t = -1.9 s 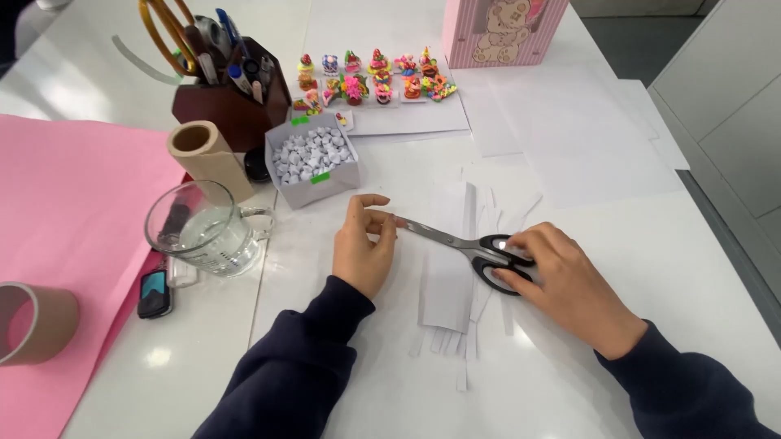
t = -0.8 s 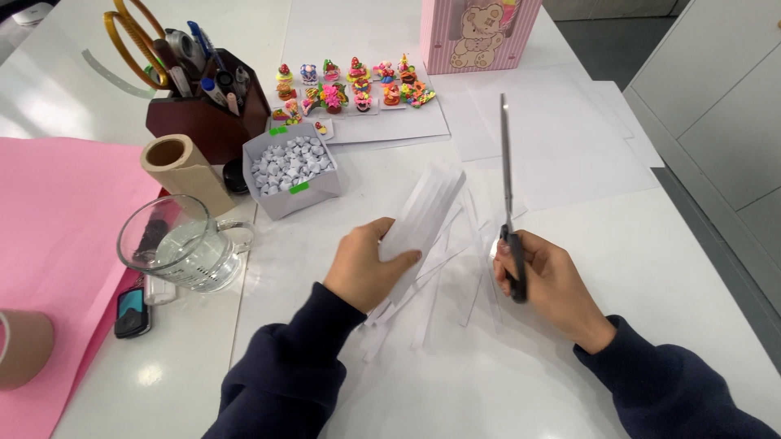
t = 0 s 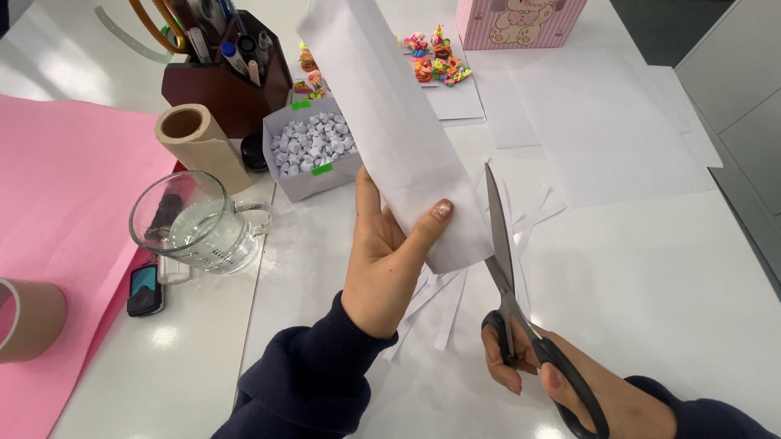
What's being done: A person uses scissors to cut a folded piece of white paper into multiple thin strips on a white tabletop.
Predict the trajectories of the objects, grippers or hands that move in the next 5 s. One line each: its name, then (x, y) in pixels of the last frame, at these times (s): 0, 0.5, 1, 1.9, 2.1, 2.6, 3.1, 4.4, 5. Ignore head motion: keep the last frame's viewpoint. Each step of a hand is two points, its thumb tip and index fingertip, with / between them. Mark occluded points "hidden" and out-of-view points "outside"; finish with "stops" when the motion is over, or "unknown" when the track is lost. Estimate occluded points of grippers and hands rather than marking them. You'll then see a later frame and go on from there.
folded white paper: (397, 137) (410, 135) (412, 137) (411, 140) (409, 140) (399, 140) (396, 141) (402, 151) (440, 172)
left hand: (443, 205)/(407, 151) (450, 207)/(406, 154) (450, 207)/(406, 154) (449, 207)/(407, 158) (448, 205)/(405, 157) (442, 203)/(403, 157) (441, 202)/(402, 157) (432, 196)/(399, 172) (466, 223)/(436, 192)
right hand: (545, 362)/(497, 372) (539, 356)/(508, 371) (546, 355)/(518, 373) (530, 343)/(520, 370) (525, 339)/(519, 369) (517, 339)/(527, 366) (509, 336)/(524, 363) (509, 344)/(529, 366) (525, 337)/(518, 367)

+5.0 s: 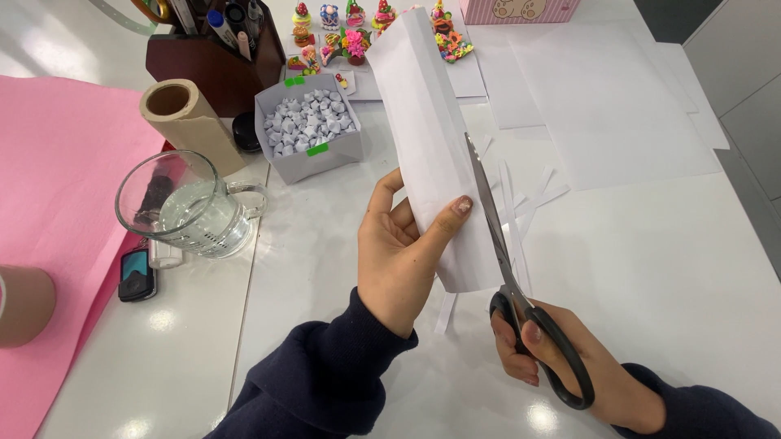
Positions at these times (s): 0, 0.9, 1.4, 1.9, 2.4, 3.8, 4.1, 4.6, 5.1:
black-handled scissors: (511, 285) (504, 281) (513, 284) (521, 282) (520, 282) (528, 273) stops
folded white paper: (434, 152) (430, 155) (450, 168) (463, 179) (463, 179) (483, 208) (481, 224) (491, 236) (487, 236)
left hand: (462, 205)/(431, 174) (459, 202)/(427, 173) (473, 213)/(437, 181) (483, 220)/(450, 187) (484, 220)/(450, 189) (480, 216)/(473, 214) (468, 208)/(448, 184) (484, 219)/(455, 187) (483, 218)/(453, 188)
right hand: (521, 322)/(514, 352) (506, 317)/(513, 347) (514, 312)/(515, 344) (516, 310)/(522, 347) (510, 309)/(521, 349) (532, 304)/(554, 333) (532, 313)/(542, 351) (542, 307)/(547, 349) (527, 304)/(552, 345)

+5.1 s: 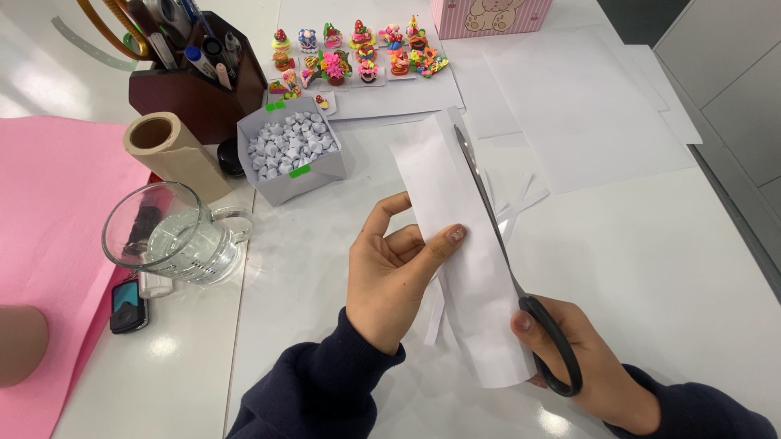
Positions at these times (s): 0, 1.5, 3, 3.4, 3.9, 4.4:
black-handled scissors: (512, 277) (583, 227) (495, 292) stops
folded white paper: (464, 248) (470, 221) (368, 157) (364, 154) stops
left hand: (456, 230)/(429, 202) (480, 260)/(452, 231) (399, 201)/(375, 165) (395, 198)/(372, 164) (394, 197)/(366, 161) (392, 196)/(365, 158)
right hand: (510, 311)/(539, 350) (504, 285)/(542, 289) (519, 336)/(515, 364) (515, 334)/(512, 364) (511, 333)/(519, 362) (506, 333)/(524, 358)

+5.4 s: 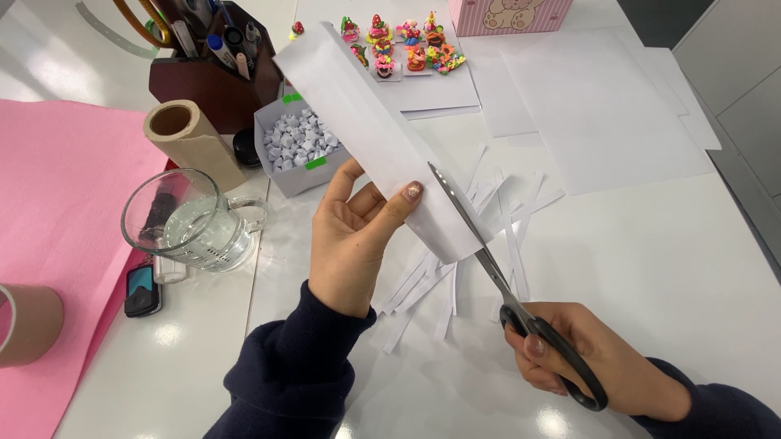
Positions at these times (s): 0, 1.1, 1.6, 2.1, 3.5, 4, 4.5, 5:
black-handled scissors: (506, 294) (525, 286) (524, 288) (522, 286) (514, 291) (516, 293) (529, 280) (535, 276)
folded white paper: (382, 145) (437, 182) (434, 180) (435, 178) (426, 188) (430, 191) (464, 214) (481, 228)
left hand: (414, 193)/(391, 156) (466, 227)/(447, 193) (463, 225)/(445, 198) (461, 224)/(441, 193) (432, 201)/(408, 186) (434, 202)/(410, 185) (466, 224)/(445, 207) (488, 240)/(464, 225)
right hand: (520, 338)/(542, 359) (542, 321)/(533, 355) (532, 321)/(539, 353) (524, 319)/(532, 346) (514, 323)/(529, 351) (517, 323)/(531, 351) (537, 311)/(557, 351) (543, 306)/(559, 352)

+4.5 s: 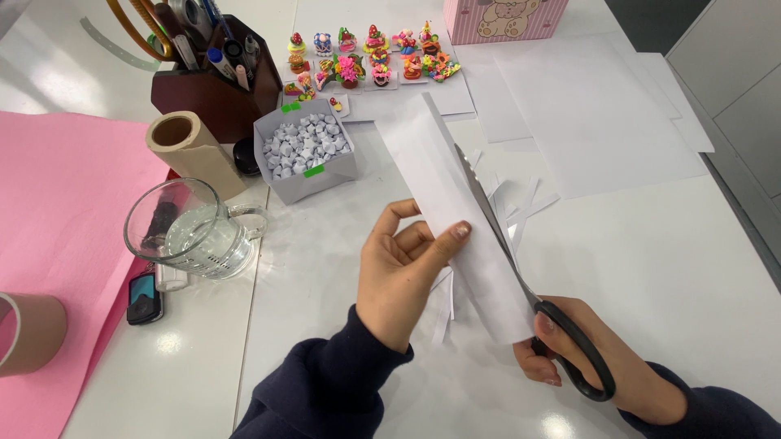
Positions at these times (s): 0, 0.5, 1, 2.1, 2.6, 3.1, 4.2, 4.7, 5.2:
black-handled scissors: (522, 283) (528, 278) (524, 276) (519, 274) (528, 264) (526, 265) (550, 239) (578, 221) (509, 283)
folded white paper: (458, 218) (474, 232) (470, 232) (470, 231) (493, 247) (491, 247) (456, 221) (453, 170) (400, 147)
left hand: (459, 228)/(439, 212) (481, 244)/(458, 229) (477, 242)/(453, 227) (474, 240)/(451, 225) (499, 259)/(472, 237) (497, 258)/(471, 238) (467, 236)/(439, 224) (473, 246)/(446, 220) (438, 218)/(412, 191)
right hand: (530, 312)/(551, 352) (536, 308)/(553, 353) (526, 307)/(552, 350) (517, 304)/(549, 335) (530, 292)/(555, 339) (525, 294)/(554, 336) (503, 306)/(535, 303) (589, 270)/(550, 303) (537, 331)/(517, 357)

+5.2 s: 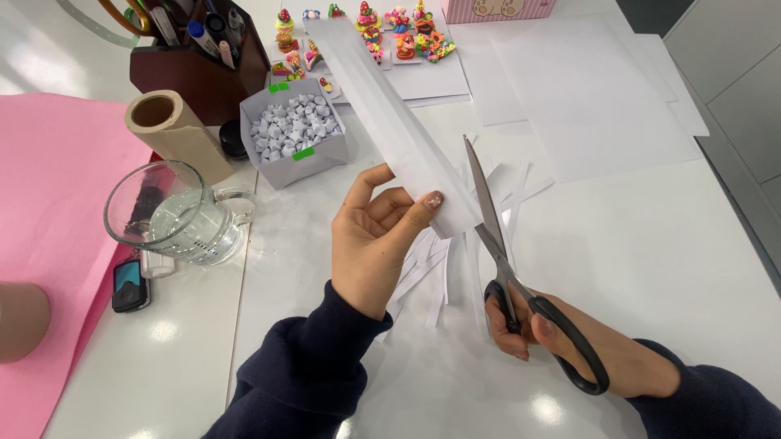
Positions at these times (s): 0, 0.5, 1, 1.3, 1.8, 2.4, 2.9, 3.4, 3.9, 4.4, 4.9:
right hand: (532, 314)/(511, 341) (525, 321)/(503, 343) (524, 321)/(510, 342) (521, 321)/(510, 342) (513, 307)/(519, 337) (506, 307)/(524, 337) (502, 305)/(510, 332) (498, 305)/(525, 334) (498, 305)/(513, 337) (496, 307)/(523, 335) (505, 303)/(529, 331)

